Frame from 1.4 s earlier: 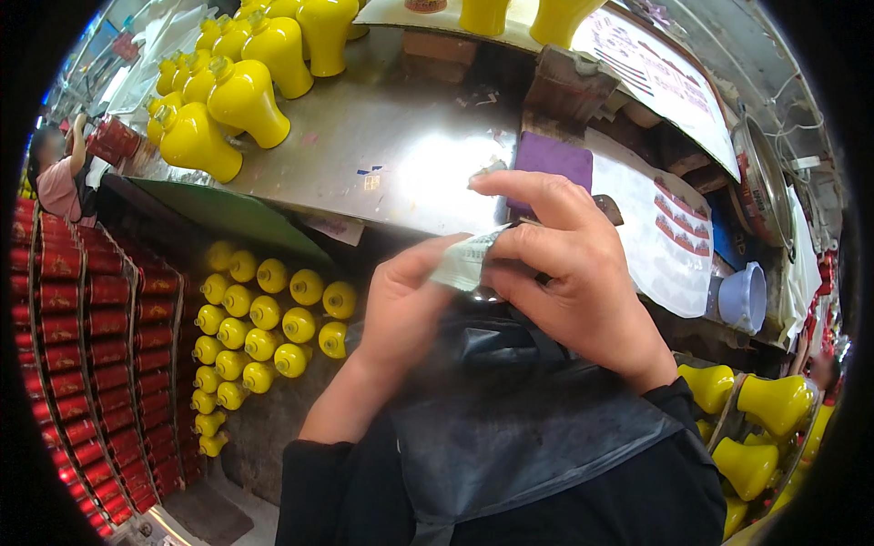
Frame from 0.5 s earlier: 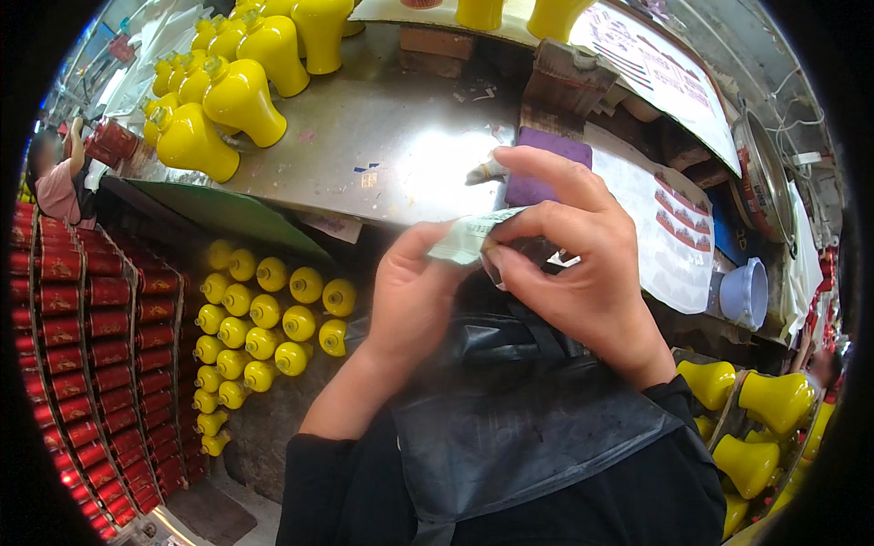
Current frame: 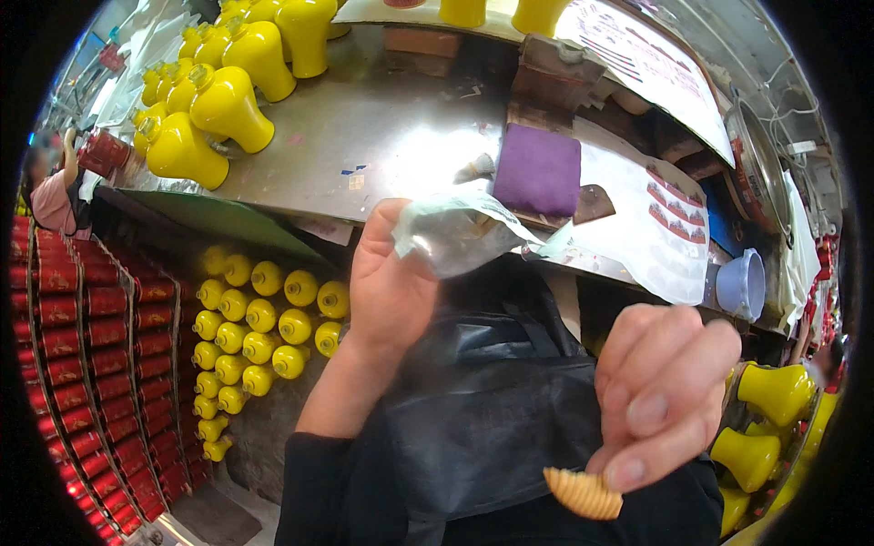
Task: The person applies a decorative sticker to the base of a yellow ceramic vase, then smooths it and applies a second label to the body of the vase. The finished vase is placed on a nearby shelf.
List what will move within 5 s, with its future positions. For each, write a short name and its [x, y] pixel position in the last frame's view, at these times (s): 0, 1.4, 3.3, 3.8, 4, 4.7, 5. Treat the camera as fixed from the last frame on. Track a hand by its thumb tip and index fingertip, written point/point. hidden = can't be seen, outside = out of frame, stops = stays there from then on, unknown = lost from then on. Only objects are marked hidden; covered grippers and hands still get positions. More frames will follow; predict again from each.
right hand: [559, 482]/[588, 487] [559, 385]/[596, 357] unknown

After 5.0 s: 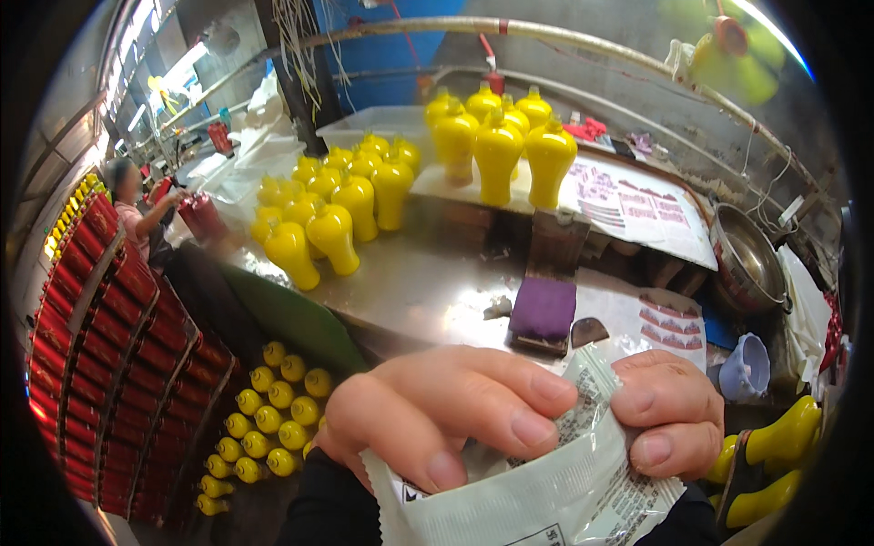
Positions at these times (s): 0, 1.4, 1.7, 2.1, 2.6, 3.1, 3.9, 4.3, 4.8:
pale green snack packet: [546, 489] [497, 315] [508, 317] [511, 319] [523, 321] [638, 257] [817, 307] [803, 319] [803, 319]
left hand: [354, 481]/[417, 465] [457, 301]/[464, 312] [470, 300]/[478, 315] [475, 307]/[479, 323] [492, 310]/[495, 326] [504, 299]/[504, 301] [454, 306]/[444, 287] stops
right hand: [626, 494]/[631, 471] [534, 302]/[526, 300] [517, 312]/[515, 303] [513, 319]/[513, 315] [536, 307]/[529, 311] [656, 266]/[655, 263] [821, 317]/[820, 323] [813, 326]/[814, 332] [821, 328]/[821, 346]

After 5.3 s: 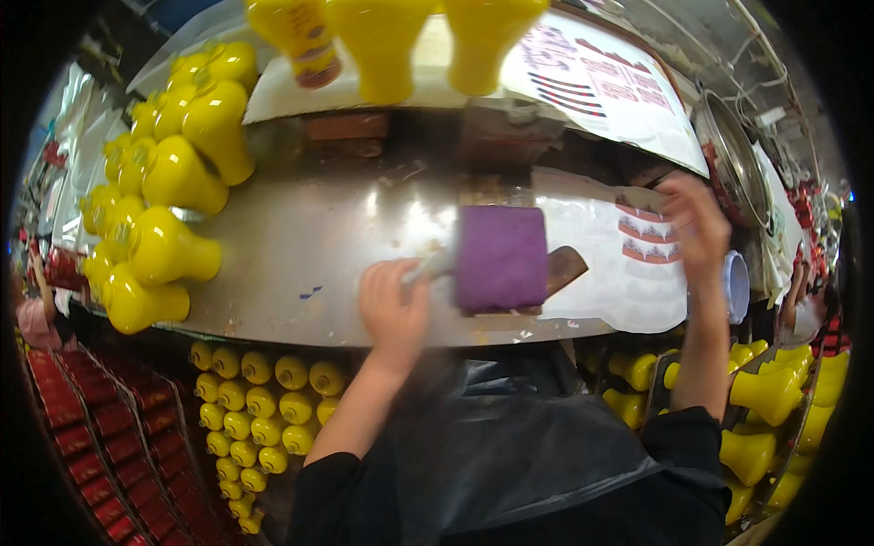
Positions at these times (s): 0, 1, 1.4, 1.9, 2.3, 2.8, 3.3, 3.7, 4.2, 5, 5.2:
brown flat scraper: [564, 269] [564, 269] [564, 269] [564, 269] [564, 269] [564, 269] [555, 269] [560, 268] [593, 283] [569, 297] [637, 247]
yellow ceramic vase: [488, 30] [488, 30] [488, 30] [488, 30] [488, 30] [488, 30] [488, 30] [488, 30] [494, 18] [504, 199] [494, 200]
left hand: [423, 279]/[415, 269] [398, 275]/[393, 269] [379, 271]/[375, 267] [358, 276]/[349, 259] [358, 282]/[352, 267] [363, 283]/[356, 267] [402, 202]/[399, 178] [364, 22]/outside outside [513, 184]/[478, 124] [516, 220]/[472, 167]
right hand: [676, 214]/[675, 187] outside outside outside [728, 451]/[715, 543] [495, 292]/[482, 270] [568, 284]/[564, 245] [573, 269]/[582, 249] [604, 266]/[599, 251] [558, 240]/[547, 207] [634, 189]/[623, 170]

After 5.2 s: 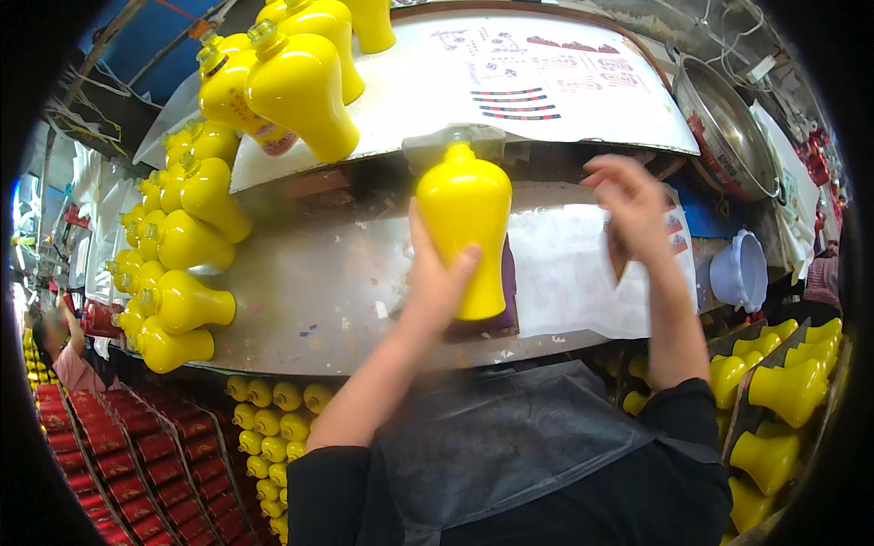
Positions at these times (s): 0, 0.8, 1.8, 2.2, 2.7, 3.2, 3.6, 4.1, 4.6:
brown flat scraper: [617, 251] hidden hidden [617, 241] [548, 214] [569, 262] [538, 334] [521, 347] hidden
left hand: [473, 247]/[431, 200] [467, 254]/[401, 191] [473, 255]/[428, 205] [473, 255]/[410, 199] [479, 251]/[408, 200] [462, 254]/[408, 203] [462, 266]/[412, 214] [466, 287]/[416, 230] [461, 303]/[414, 241]
right hand: [608, 188]/[593, 169] [736, 134]/[735, 137] [650, 82]/[642, 88] [572, 184]/[569, 181] [516, 166]/[473, 143] [533, 199]/[517, 166] [490, 290]/[491, 235] [491, 292]/[490, 246] [589, 284]/[591, 278]

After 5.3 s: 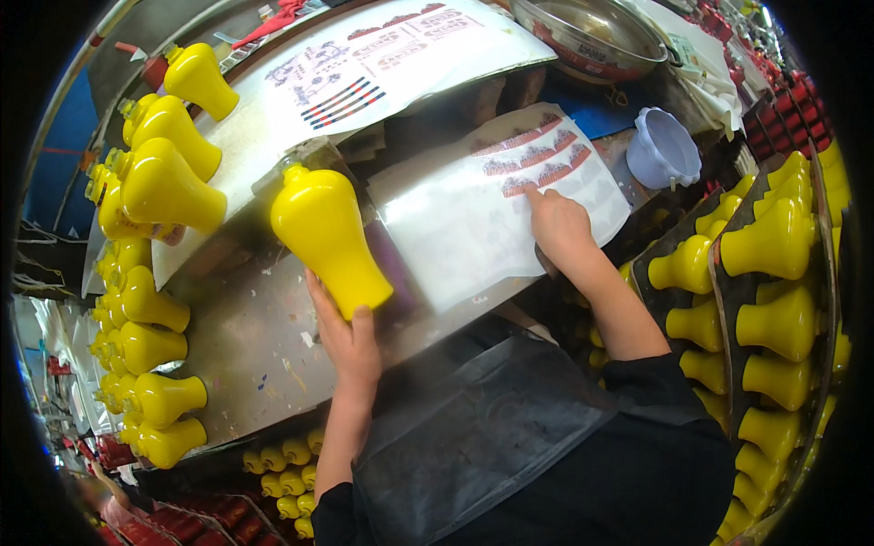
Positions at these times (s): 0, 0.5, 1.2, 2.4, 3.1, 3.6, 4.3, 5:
brown flat scraper: hidden hidden [557, 230] [559, 289] [527, 300] [469, 291] [433, 314] [454, 322]
red patterned decal strip: [549, 175] [549, 183] [544, 188] [487, 261] [390, 339] [338, 316] [342, 312] [358, 300]
left hand: [362, 302]/[307, 269] [362, 299]/[310, 266] [362, 312]/[319, 279] [482, 255]/[487, 250] [369, 320]/[373, 312] [311, 309]/[316, 306] [337, 306]/[316, 287] [367, 290]/[324, 263]
right hand: [543, 211]/[533, 190] [549, 225]/[538, 206] [535, 190]/[539, 187] [507, 239]/[512, 244] [457, 302]/[441, 284] [400, 269]/[384, 245] [384, 274]/[371, 193] [387, 271]/[381, 215]

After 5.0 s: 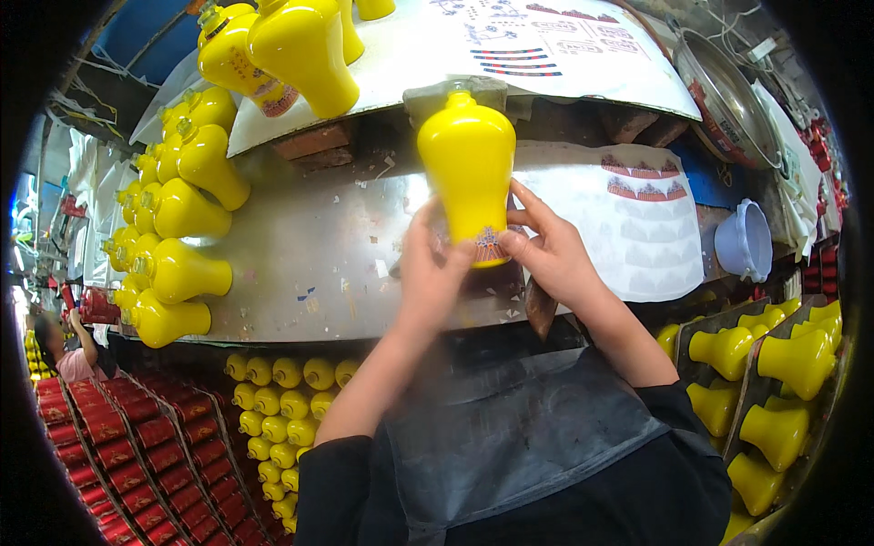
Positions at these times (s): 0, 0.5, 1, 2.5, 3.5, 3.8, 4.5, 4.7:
brown flat scraper: [541, 308] [534, 311] [546, 194] [539, 309] stops
right hand: [502, 233]/[510, 179] [493, 246]/[512, 185] [517, 125]/[493, 104] [490, 242]/[500, 194] [500, 254]/[503, 200] [495, 247]/[499, 196] [498, 249]/[504, 193] [495, 247]/[504, 190]

